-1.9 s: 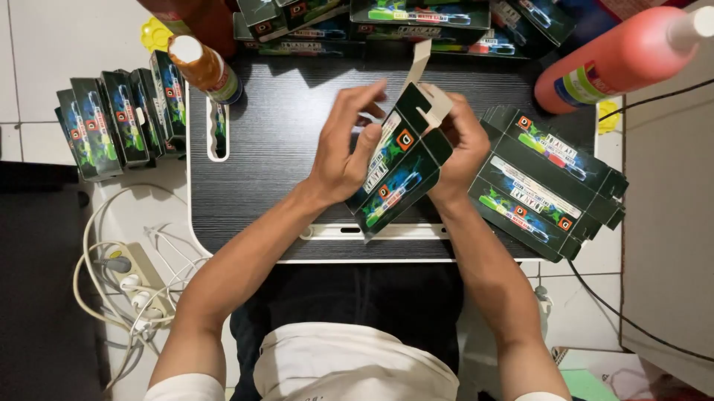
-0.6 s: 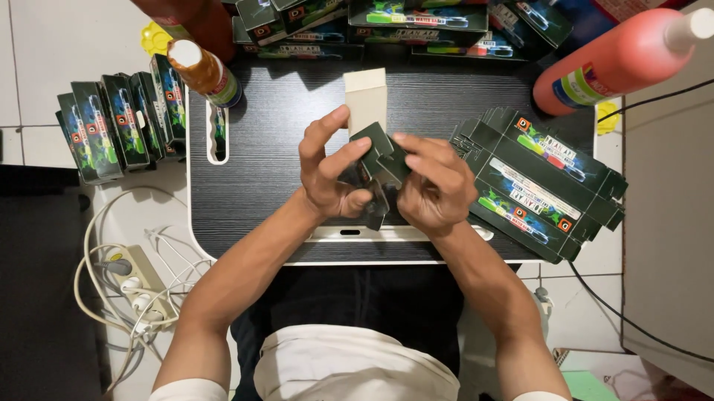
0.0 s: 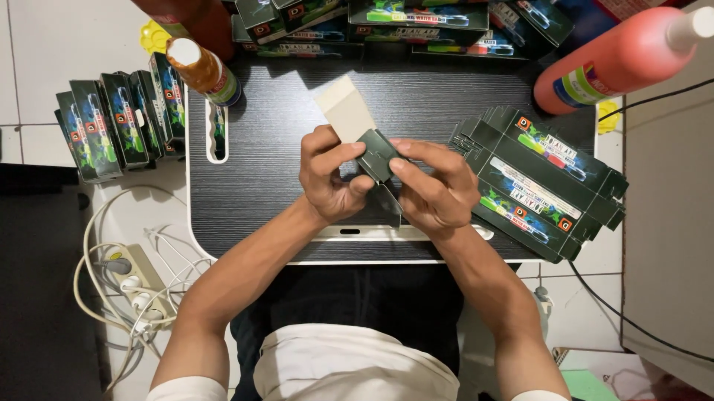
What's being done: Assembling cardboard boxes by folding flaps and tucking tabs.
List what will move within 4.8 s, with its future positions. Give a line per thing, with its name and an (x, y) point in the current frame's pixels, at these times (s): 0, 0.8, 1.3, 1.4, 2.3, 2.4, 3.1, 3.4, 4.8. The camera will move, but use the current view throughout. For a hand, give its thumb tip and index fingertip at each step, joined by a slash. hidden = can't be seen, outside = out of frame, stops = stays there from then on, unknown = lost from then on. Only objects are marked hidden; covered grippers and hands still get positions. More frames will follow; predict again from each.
dark green printed cardboard box: (375, 162) (390, 181) (352, 180) (347, 178) (355, 175) (353, 175) (376, 102) (373, 106) (367, 100)
left hand: (369, 188)/(361, 143) (373, 165)/(382, 135) (367, 106)/(384, 108) (362, 107)/(378, 114) (382, 119)/(385, 128) (379, 121)/(382, 131) (302, 107)/(311, 81) (310, 113)/(306, 84) (302, 105)/(302, 99)
right hand: (407, 159)/(388, 167) (409, 148)/(406, 150) (396, 119)/(403, 110) (390, 122)/(395, 113) (397, 131)/(398, 127) (398, 133)/(395, 132) (435, 108)/(437, 112) (432, 110)/(434, 118) (424, 109)/(428, 123)

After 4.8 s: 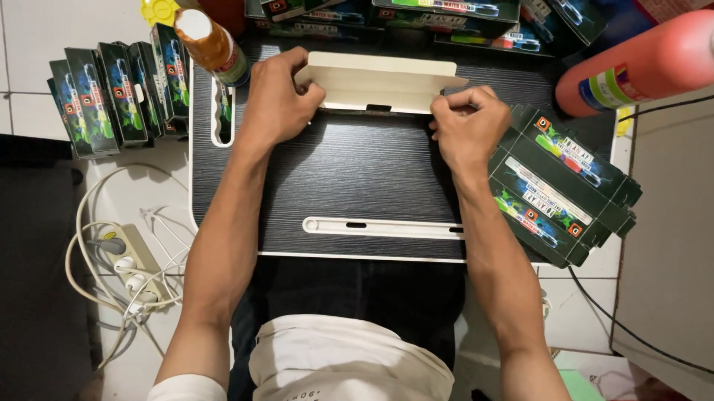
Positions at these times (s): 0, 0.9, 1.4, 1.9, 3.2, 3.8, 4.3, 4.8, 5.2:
dark green printed cardboard box: (379, 86) (388, 85) (388, 90) (390, 88) (395, 98) stops
left hand: (311, 87)/(310, 79) (336, 94)/(315, 78) (330, 77)/(321, 74) (333, 69)/(327, 64) (345, 96)/(340, 73) (341, 81)/(351, 62) (354, 86)/(354, 68) (361, 96)/(356, 75) (360, 97)/(355, 69)
right hand: (437, 99)/(441, 114) (446, 88)/(462, 98) (445, 91)/(456, 87) (454, 82)/(453, 84) (421, 103)/(449, 81) (418, 98)/(447, 84) (413, 107)/(449, 80) (409, 114)/(445, 79) (416, 109)/(442, 74)

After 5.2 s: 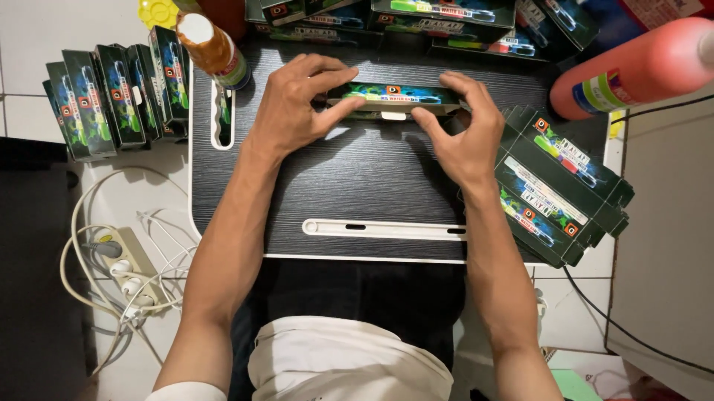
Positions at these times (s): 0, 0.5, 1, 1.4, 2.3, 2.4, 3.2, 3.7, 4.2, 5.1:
dark green printed cardboard box: (396, 99) (393, 104) (392, 103) (390, 97) (385, 99) (385, 99) (381, 112) (96, 111) (153, 82) (161, 87)
left hand: (360, 99)/(356, 72) (350, 88)/(367, 71) (357, 92)/(363, 78) (347, 98)/(346, 80) (334, 108)/(333, 88) (334, 107)/(333, 87) (329, 123)/(325, 101) (115, 114)/(90, 119) (153, 110)/(139, 114) (396, 112)/(374, 122)
right hand: (416, 112)/(441, 77) (442, 103)/(432, 77) (432, 109)/(433, 76) (432, 111)/(436, 85) (438, 118)/(442, 98) (438, 116)/(442, 100) (450, 92)/(451, 93) (427, 98)/(430, 99) (416, 108)/(419, 106) (427, 117)/(431, 114)

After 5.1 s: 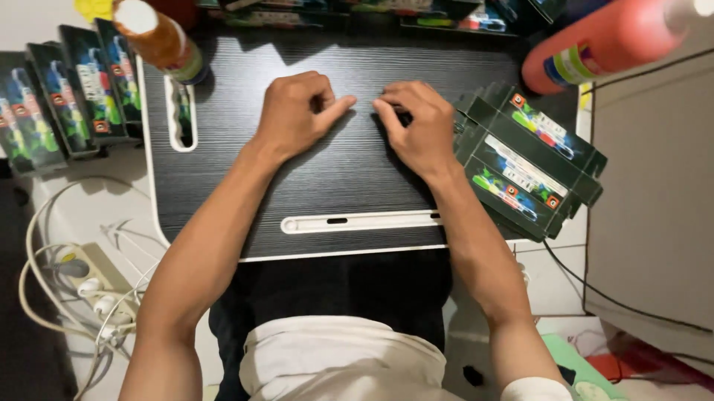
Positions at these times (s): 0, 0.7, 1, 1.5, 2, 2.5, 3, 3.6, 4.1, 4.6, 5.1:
flat green box blank with white inside: (527, 164) (527, 164) (526, 165) (519, 164) (526, 150) (442, 130) (370, 112) (334, 120) (334, 119) (340, 99) (324, 92)
left hand: (347, 100)/(325, 113) (349, 108)/(326, 118) (347, 105)/(323, 116) (341, 106)/(319, 115) (344, 105)/(322, 115) (340, 103)/(323, 110) (301, 101)/(300, 60) (276, 96)/(272, 63) (283, 101)/(273, 70) (317, 166)/(308, 161) (329, 149)/(312, 153)
right hand: (378, 103)/(382, 99) (452, 201)/(475, 155) (462, 210)/(478, 169) (474, 192)/(471, 190) (533, 176)/(530, 179) unknown

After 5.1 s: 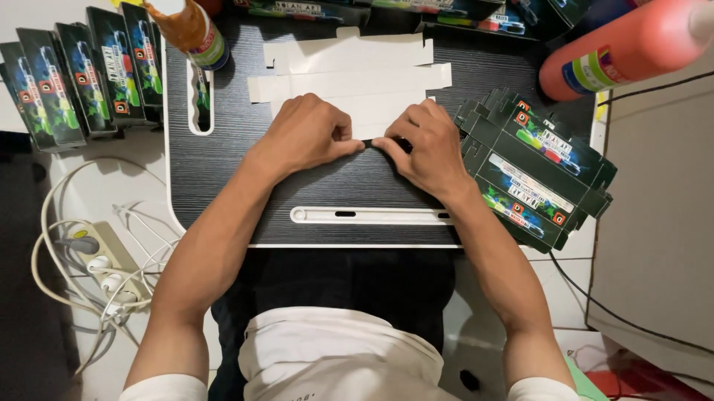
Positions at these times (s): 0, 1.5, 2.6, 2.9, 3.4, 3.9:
left hand: (355, 144)/(338, 147) (332, 157)/(293, 134) (384, 149)/(358, 119) (387, 147)/(360, 123) (363, 151)/(341, 119) (317, 158)/(286, 118)
right hand: (375, 138)/(389, 140) (396, 149)/(434, 120) (399, 145)/(432, 116) (385, 151)/(416, 122) (385, 146)/(413, 125) (383, 145)/(411, 124)

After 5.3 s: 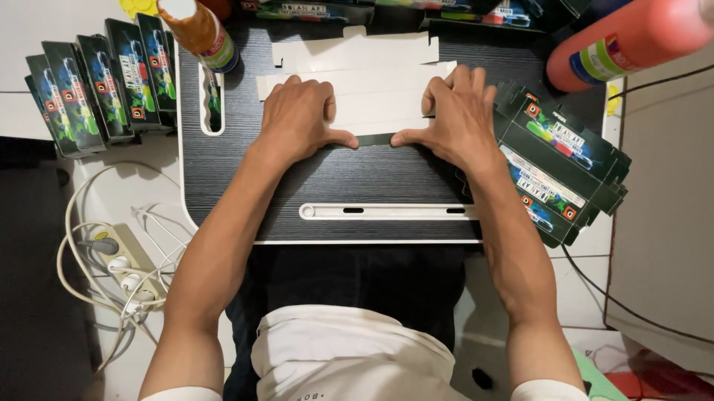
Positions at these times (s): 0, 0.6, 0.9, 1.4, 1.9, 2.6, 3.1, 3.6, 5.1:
left hand: (353, 150)/(322, 125) (353, 151)/(321, 126) (351, 152)/(321, 124) (397, 149)/(355, 122) (372, 154)/(320, 111) (327, 158)/(280, 121) (313, 163)/(279, 123) (362, 170)/(350, 129) (382, 139)/(346, 110)
right hand: (392, 145)/(432, 117) (409, 148)/(451, 116) (407, 146)/(445, 120) (406, 147)/(441, 122) (403, 146)/(443, 127) (405, 146)/(442, 121) (410, 149)/(441, 122) (415, 150)/(437, 120) (386, 134)/(411, 99)

